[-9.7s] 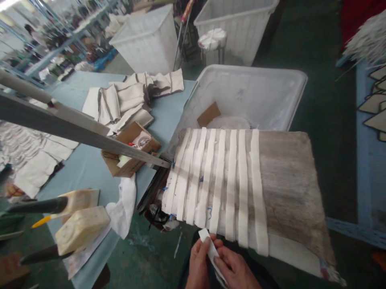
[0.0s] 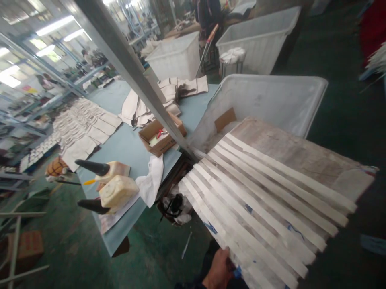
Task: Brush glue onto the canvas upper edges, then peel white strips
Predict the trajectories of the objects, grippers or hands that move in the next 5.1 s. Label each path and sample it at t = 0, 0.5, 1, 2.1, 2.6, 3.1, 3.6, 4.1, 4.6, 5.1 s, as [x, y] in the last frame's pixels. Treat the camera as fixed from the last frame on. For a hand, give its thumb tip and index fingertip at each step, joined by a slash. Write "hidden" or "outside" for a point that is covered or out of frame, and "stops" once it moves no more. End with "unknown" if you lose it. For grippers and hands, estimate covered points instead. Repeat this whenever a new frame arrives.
worn board lined with white strips: [267, 201] [266, 201] [269, 191] stops
left hand: [227, 245]/[236, 248] [234, 260]/[238, 252] [234, 263]/[237, 254] [233, 259]/[234, 259] [220, 250]/[218, 245] [216, 242]/[216, 244] [218, 231]/[227, 226] [218, 227]/[222, 230] [218, 227]/[224, 229] [218, 230]/[220, 232]

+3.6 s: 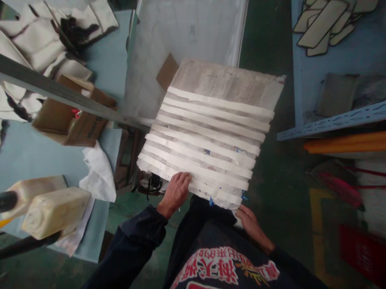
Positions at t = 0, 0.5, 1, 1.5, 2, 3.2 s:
folded white fabric strip: [238, 219] [237, 220] [237, 218] [238, 216] [237, 215] [231, 213]
long white fabric strip: [188, 180] [188, 180] [188, 180] [188, 180] [190, 178] [194, 186]
left hand: [186, 187]/[193, 179] [186, 183]/[190, 183] [186, 183]/[191, 182] [187, 186]/[189, 186] [188, 189]/[190, 188] [189, 197]/[187, 200]
right hand: [235, 211]/[227, 206] [235, 211]/[227, 205] [235, 209]/[227, 205] [235, 204]/[228, 205] [234, 202]/[227, 202] [228, 202]/[226, 204]

